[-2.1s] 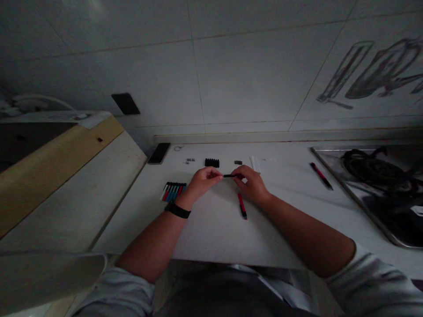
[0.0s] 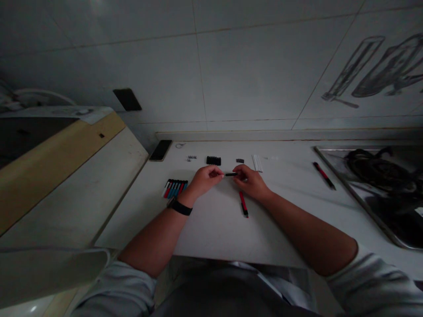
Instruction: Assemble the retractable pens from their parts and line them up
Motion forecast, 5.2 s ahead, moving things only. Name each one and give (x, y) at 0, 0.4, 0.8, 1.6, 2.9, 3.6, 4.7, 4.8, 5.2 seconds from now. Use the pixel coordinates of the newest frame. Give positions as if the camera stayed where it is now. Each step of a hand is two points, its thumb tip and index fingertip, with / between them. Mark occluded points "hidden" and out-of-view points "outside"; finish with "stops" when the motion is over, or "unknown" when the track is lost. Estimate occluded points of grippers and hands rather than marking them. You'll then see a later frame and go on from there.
right hand: (234, 179)/(233, 173) (233, 178)/(233, 176) (234, 178)/(233, 175) (234, 179)/(234, 176) (249, 167)/(245, 162) (248, 167)/(248, 166) (233, 178)/(231, 180) (233, 178)/(232, 179) (266, 162)/(260, 160)

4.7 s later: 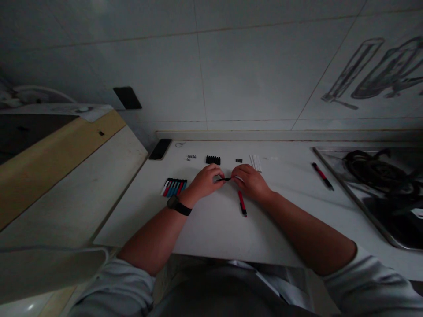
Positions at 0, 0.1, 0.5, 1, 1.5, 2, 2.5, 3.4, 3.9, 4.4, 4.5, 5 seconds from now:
white ink refill: hidden hidden (258, 164) (259, 164) (258, 164) (260, 166) (252, 178) (234, 175) (233, 178) (235, 179) (234, 180) hidden
right hand: (232, 178)/(231, 180) (232, 178)/(231, 179) (265, 162)/(260, 160) (265, 169)/(260, 168) (264, 169)/(260, 167) (265, 169)/(261, 169) (253, 181)/(251, 181) (244, 174)/(240, 176) (242, 176)/(237, 179) (236, 179)/(233, 178) (236, 179)/(232, 177) (243, 172)/(241, 173)

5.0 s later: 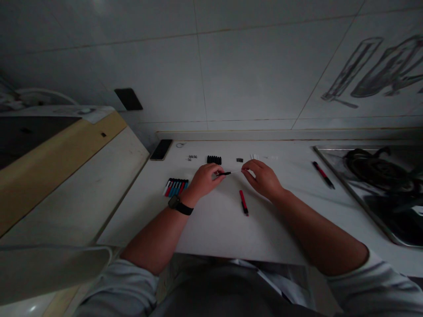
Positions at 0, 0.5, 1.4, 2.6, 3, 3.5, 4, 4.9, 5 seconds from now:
black pen grip section: (226, 173) (221, 168) (220, 166) (226, 174) (227, 175) (229, 176) (228, 175) (217, 164) (217, 164)
red pen barrel: (244, 203) (244, 202) (240, 177) (242, 176) (242, 176) (242, 177) (241, 177) (232, 161) (232, 161)
left hand: (224, 176)/(223, 175) (219, 171)/(219, 169) (218, 170)/(218, 167) (225, 177)/(225, 175) (225, 177)/(226, 176) (226, 177)/(226, 177) (225, 177)/(225, 174) (215, 166)/(216, 165) (216, 166)/(216, 165)
right hand: (244, 171)/(242, 172) (238, 193)/(235, 183) (239, 174)/(239, 176) (238, 175)/(236, 175) (237, 176)/(235, 177) (237, 177)/(235, 178) (237, 178)/(234, 175) (244, 168)/(244, 161) (244, 168)/(243, 161)

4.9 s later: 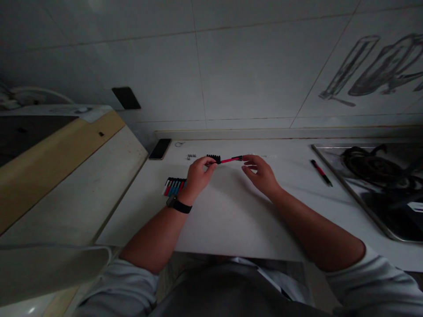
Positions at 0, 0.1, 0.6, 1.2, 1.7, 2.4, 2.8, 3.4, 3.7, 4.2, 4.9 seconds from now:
black pen grip section: (216, 163) (216, 163) (220, 167) (220, 170) (220, 171) (220, 172) (219, 171) (217, 172) (232, 175) (249, 175) (249, 176)
red pen barrel: (231, 159) (231, 159) (235, 166) (234, 167) (234, 168) (234, 169) (232, 170) (232, 170) (241, 165) (253, 162) (253, 162)
left hand: (214, 165)/(215, 164) (215, 165)/(215, 164) (219, 168)/(220, 167) (219, 169)/(220, 169) (221, 173)/(221, 168) (220, 170)/(222, 171) (220, 171)/(221, 172) (220, 173)/(220, 171) (227, 179)/(226, 175) (225, 177)/(227, 173) (227, 180)/(227, 176)
right hand: (243, 167)/(243, 160) (243, 167)/(242, 159) (243, 167)/(241, 163) (242, 168)/(239, 166) (242, 168)/(239, 166) (242, 169)/(238, 167) (240, 171)/(238, 170) (240, 172)/(238, 170) (246, 162)/(244, 162) (255, 154)/(258, 150) (255, 155)/(257, 150)

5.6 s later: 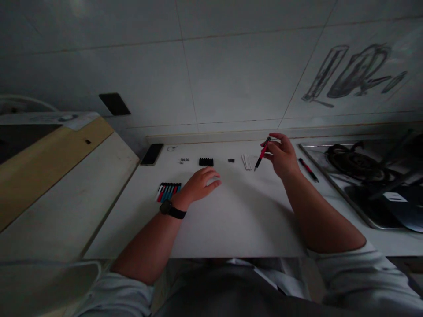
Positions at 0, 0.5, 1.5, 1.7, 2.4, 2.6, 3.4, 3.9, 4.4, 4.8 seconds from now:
black pen grip section: (258, 163) (315, 167) (313, 175) stops
red pen barrel: (264, 149) (313, 154) (307, 165) stops
left hand: (220, 182)/(221, 179) (220, 182)/(220, 179) (220, 182)/(220, 179) (220, 183)/(220, 179) (220, 183)/(220, 180) (220, 183)/(221, 181) (220, 183)/(221, 181) (219, 182)/(220, 179) (204, 169)/(204, 168) (177, 181)/(178, 175)
right hand: (269, 143)/(272, 136) (306, 148)/(309, 144) (309, 159)/(307, 157) (302, 161)/(301, 157) (301, 164)/(298, 159) (301, 164)/(298, 159) (302, 162)/(302, 158) (286, 148)/(283, 144) (233, 185)/(231, 185) (233, 186)/(230, 184)

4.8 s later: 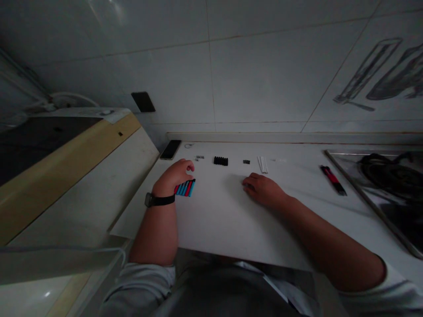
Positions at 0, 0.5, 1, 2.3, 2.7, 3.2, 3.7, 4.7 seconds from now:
turquoise pen barrel: (192, 188) (198, 189) (228, 187) (231, 176) (231, 176) (231, 176) (230, 175) (234, 180)
left hand: (191, 177)/(193, 172) (204, 180)/(197, 180) (225, 188)/(226, 187) (233, 175)/(228, 176) (232, 176)/(228, 174) (232, 177)/(228, 175) (232, 178)/(229, 176) (234, 184)/(236, 182)
right hand: (246, 188)/(243, 186) (245, 188)/(243, 186) (240, 189)/(236, 185) (245, 183)/(242, 181) (267, 165)/(264, 160) (288, 163)/(286, 160) (294, 157)/(294, 157) (244, 178)/(240, 178)

